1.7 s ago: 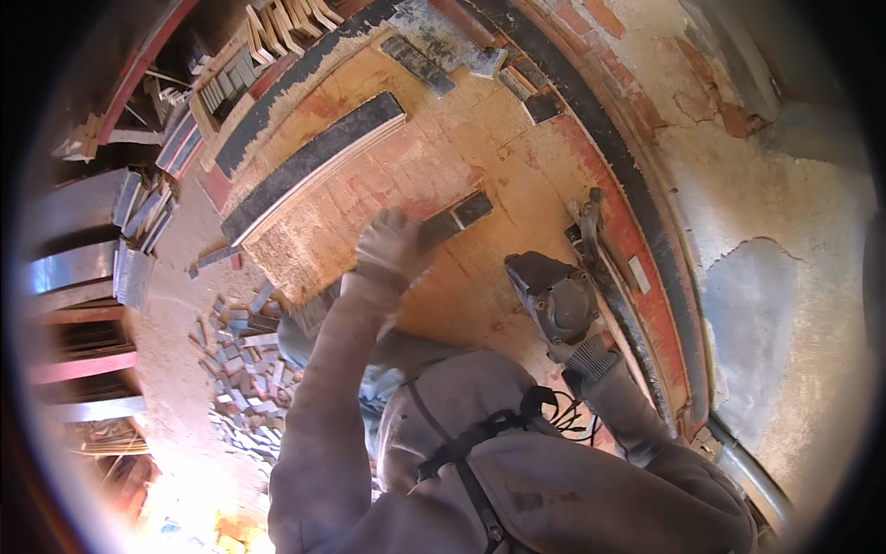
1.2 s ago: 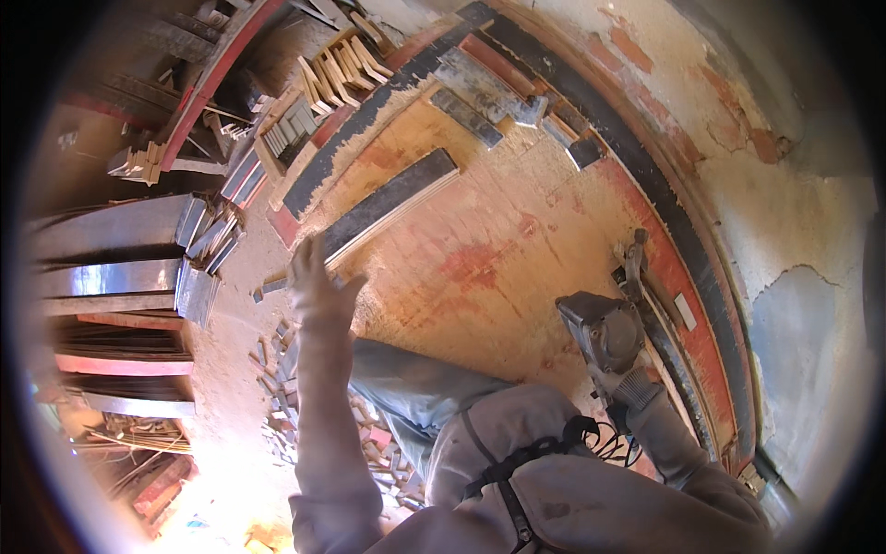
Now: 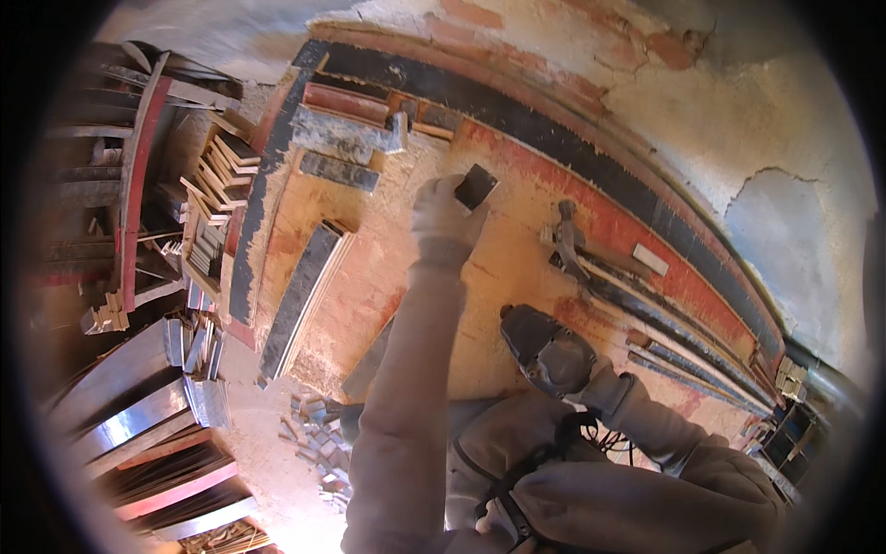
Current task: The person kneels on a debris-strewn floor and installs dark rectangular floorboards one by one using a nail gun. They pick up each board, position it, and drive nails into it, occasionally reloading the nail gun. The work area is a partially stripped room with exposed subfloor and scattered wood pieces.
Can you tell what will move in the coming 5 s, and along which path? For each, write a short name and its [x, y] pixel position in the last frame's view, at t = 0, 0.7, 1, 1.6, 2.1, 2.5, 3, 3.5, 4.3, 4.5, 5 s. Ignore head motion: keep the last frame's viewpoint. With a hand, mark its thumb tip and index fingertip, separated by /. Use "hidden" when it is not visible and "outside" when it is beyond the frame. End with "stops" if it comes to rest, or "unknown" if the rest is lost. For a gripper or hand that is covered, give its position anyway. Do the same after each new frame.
dark nail gun: [550, 352] [555, 358] [555, 360] [559, 359] [527, 313] [540, 294] [543, 272] [564, 335] [553, 335] stops
long dark plywood strip: [379, 355] [379, 355] [379, 355] [379, 355] [379, 355] [379, 355] [379, 355] [379, 355] [396, 333] [396, 329] [407, 357]
small black plywood block: [473, 187] [438, 283] [439, 281] [440, 279] [446, 274] [449, 274] [452, 267] [451, 268] [450, 275] stops
left hand: [481, 198]/[460, 174] [450, 300]/[419, 273] [450, 294]/[417, 275] [449, 288]/[422, 275] [455, 289]/[426, 276] [457, 285]/[430, 268] [454, 282]/[433, 267] [445, 290]/[427, 275] [426, 323]/[406, 317] [433, 331]/[406, 315] [423, 371]/[397, 351]
right hand: [544, 377]/[536, 351] [545, 387]/[542, 361] [545, 388]/[542, 362] [550, 387]/[542, 362] [510, 332]/[505, 310] [525, 333]/[530, 321] [534, 327]/[541, 326] [555, 356]/[548, 329] unknown

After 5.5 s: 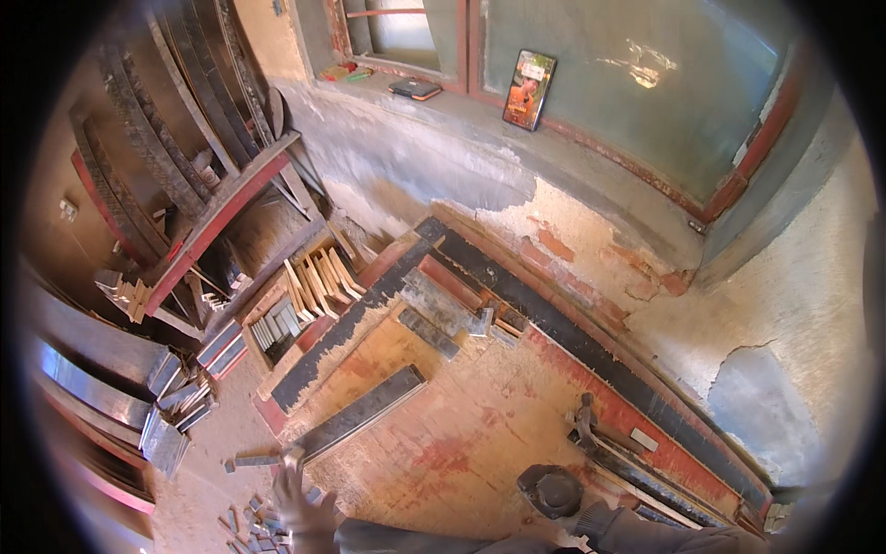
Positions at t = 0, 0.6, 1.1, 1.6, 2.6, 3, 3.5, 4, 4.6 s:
dark nail gun: [551, 492] [545, 497] [541, 505] [545, 514] [541, 520] [548, 520] [553, 522] [556, 518] [551, 453]
long dark plywood strip: [357, 414] [356, 412] [413, 479] stops
small dark plywood block: [505, 332] [505, 332] [505, 332] [505, 332] [494, 391] [469, 442] stops
left hand: [335, 496]/[289, 467] [371, 427]/[356, 391] [435, 477]/[422, 455] [488, 361]/[492, 332] [502, 397]/[494, 369] [469, 459]/[458, 421] [465, 454]/[451, 435] [466, 453]/[451, 436] [474, 448]/[462, 434]
right hand: [543, 518]/[548, 492] [540, 525]/[550, 496] [542, 505]/[543, 498] [542, 537]/[547, 510] [535, 532]/[542, 502] [541, 553]/[545, 515] [545, 549]/[545, 519] [550, 546]/[553, 517] [533, 491]/[532, 469]

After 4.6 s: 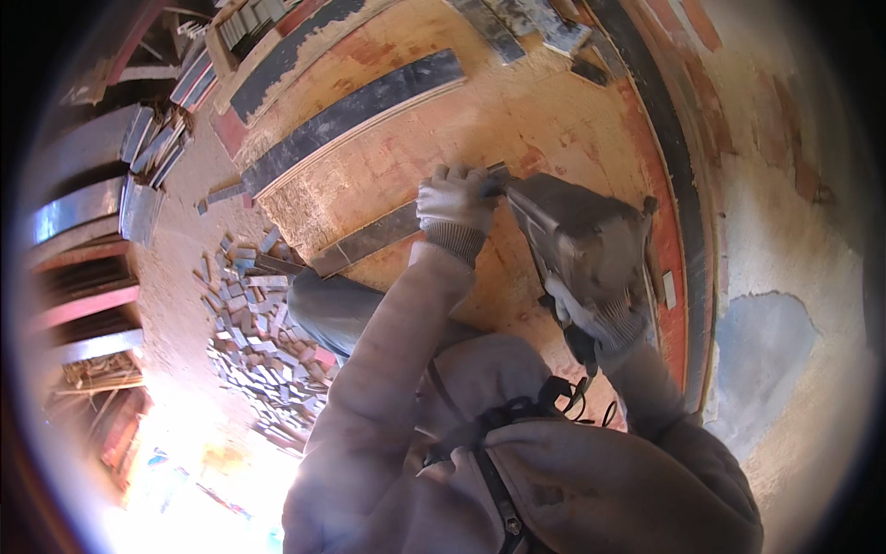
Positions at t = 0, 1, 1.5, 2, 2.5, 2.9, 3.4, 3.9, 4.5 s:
dark nail gun: [584, 247] [606, 263] [602, 263] [583, 270] [549, 297] [543, 307] [543, 306] [550, 308] [553, 315]
long dark plywood strip: [408, 222] [394, 228] [382, 273] hidden hidden hidden hidden hidden hidden
long dark plywood strip: [347, 114] [347, 114] [347, 114] [346, 113] [434, 214] [418, 225] stops
small dark plywood block: [588, 71] [588, 71] [588, 71] [588, 71] [588, 71] [583, 85] [570, 104] [514, 196] [514, 192]
left hand: [493, 198]/[483, 174] [444, 211]/[437, 185] [414, 254]/[401, 236] [359, 143]/[338, 91] [495, 181]/[497, 129] [567, 100]/[571, 84] [550, 115]/[546, 92] [497, 212]/[486, 177] [492, 211]/[482, 181]
right hand: [546, 287]/[552, 255] [587, 300]/[593, 314] [578, 305]/[581, 312] [562, 306]/[578, 280] [538, 320]/[554, 293] [538, 321]/[532, 299] [529, 326]/[534, 299] [535, 326]/[533, 299] [534, 343]/[541, 310]

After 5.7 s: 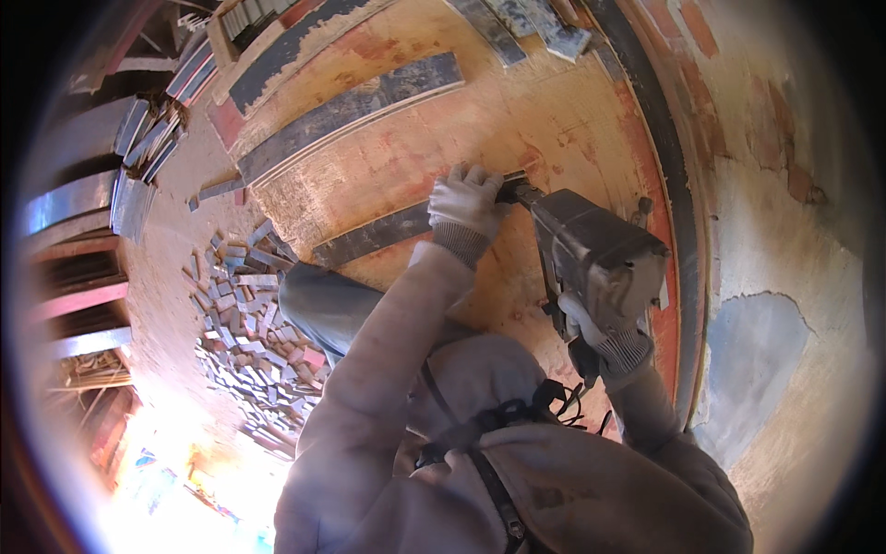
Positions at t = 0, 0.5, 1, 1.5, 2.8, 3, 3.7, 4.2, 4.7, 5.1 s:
dark nail gun: [598, 259] [596, 274] [582, 287] [592, 250] [573, 296] [564, 306] [560, 323] [554, 323] [550, 326] [565, 319]
long dark plywood strip: [415, 220] [415, 221] [301, 281] [424, 227] hidden hidden hidden hidden hidden hidden
long dark plywood strip: [343, 109] [343, 109] [343, 109] [343, 109] [346, 112] [418, 204] [427, 225] stops
small dark plywood block: [509, 187] [508, 189] [370, 203] [516, 199] hidden hidden hidden hidden hidden hidden
small mottled gray block: [568, 43] [568, 43] [568, 43] [568, 43] [568, 43] [568, 43] [581, 78] [509, 198] stops
left hand: [506, 207]/[495, 181] [449, 227]/[438, 195] [333, 270]/[312, 243] [455, 233]/[451, 193] [365, 130]/[362, 91] [433, 212]/[434, 187] [553, 75]/[559, 63] [501, 218]/[495, 175] [500, 215]/[495, 179] [507, 214]/[497, 178]
right hand: [570, 286]/[556, 289] [568, 304]/[572, 300] [554, 321]/[556, 335] [556, 291]/[563, 311] [550, 331]/[560, 311] [545, 339]/[562, 307] [564, 334]/[550, 313] [533, 348]/[544, 316] [531, 348]/[539, 324] [541, 340]/[553, 306]

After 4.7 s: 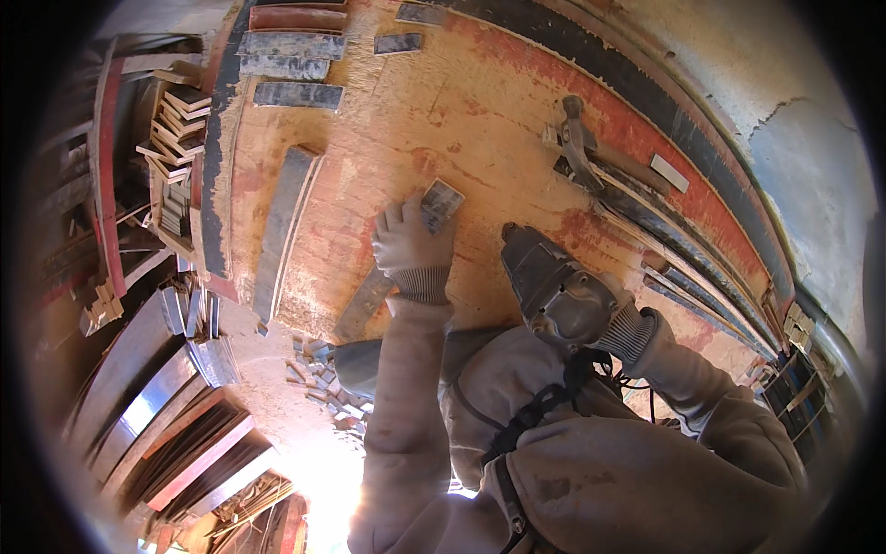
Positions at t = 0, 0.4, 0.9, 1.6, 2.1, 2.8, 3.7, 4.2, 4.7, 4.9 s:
dark nail gun: [559, 288] [563, 278] [560, 223] [593, 197] [577, 230] [557, 258] [569, 272] [577, 279] stops
long dark plywood strip: [388, 276] [388, 276] [388, 276] [388, 276] [326, 363] hidden hidden hidden hidden hidden
long gray plywood strip: [280, 233] [280, 233] [280, 233] [280, 233] [280, 233] [377, 266] [405, 275] stops
small mottled gray block: [439, 204] [440, 202] [448, 194] [449, 192] [325, 298] hidden hidden hidden hidden hidden
small narrow dark block: [397, 43] [397, 43] [397, 43] [397, 43] [397, 43] [397, 43] [473, 225] stops
left hand: [446, 218]/[416, 194] [451, 213]/[418, 192] [458, 207]/[429, 195] [444, 236]/[401, 207] [344, 367]/[310, 347] [392, 265]/[365, 244] [474, 240]/[461, 212] stops
right hand: [548, 321]/[548, 291] [548, 313]/[543, 272] [548, 259]/[540, 231] [584, 266]/[584, 248] [572, 271]/[574, 234] [552, 299]/[556, 257] [549, 311]/[548, 257] [562, 309]/[558, 274] [557, 320]/[558, 281] [560, 317]/[559, 280]

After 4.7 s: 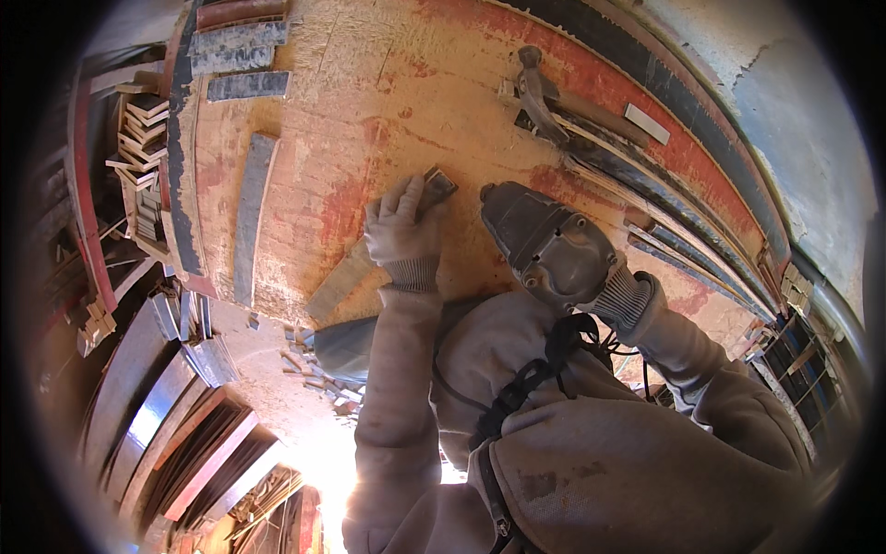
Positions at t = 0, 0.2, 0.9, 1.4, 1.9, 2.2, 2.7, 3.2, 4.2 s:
dark nail gun: [552, 245] [551, 245] [545, 243] [541, 237] [578, 195] [566, 213] [541, 238] [559, 222] [542, 251]
long gray plywood strip: [371, 251] [371, 251] [371, 251] [371, 251] [372, 251] [288, 361] hidden hidden hidden
long gray plywood strip: [251, 217] [251, 217] [251, 217] [251, 217] [251, 217] [251, 217] [251, 217] [251, 217] [337, 256]
small narrow dark block: [435, 188] [435, 188] [434, 188] [435, 189] [428, 187] [260, 301] hidden hidden hidden
small narrow gray block: outside outside outside outside outside outside outside [358, 83] [370, 186]
left hand: [441, 207]/[419, 180] [440, 206]/[420, 180] [437, 202]/[424, 181] [448, 200]/[422, 173] [391, 237]/[368, 219] [309, 340]/[272, 335] [381, 18]/outside [379, 97]/[366, 80] [385, 195]/[353, 181]
right hand: [535, 286]/[534, 245] [538, 282]/[534, 243] [531, 284]/[517, 239] [515, 269]/[516, 254] [580, 254]/[572, 218] [563, 258]/[565, 224] [543, 288]/[552, 233] [551, 271]/[547, 218] [535, 296]/[536, 248]

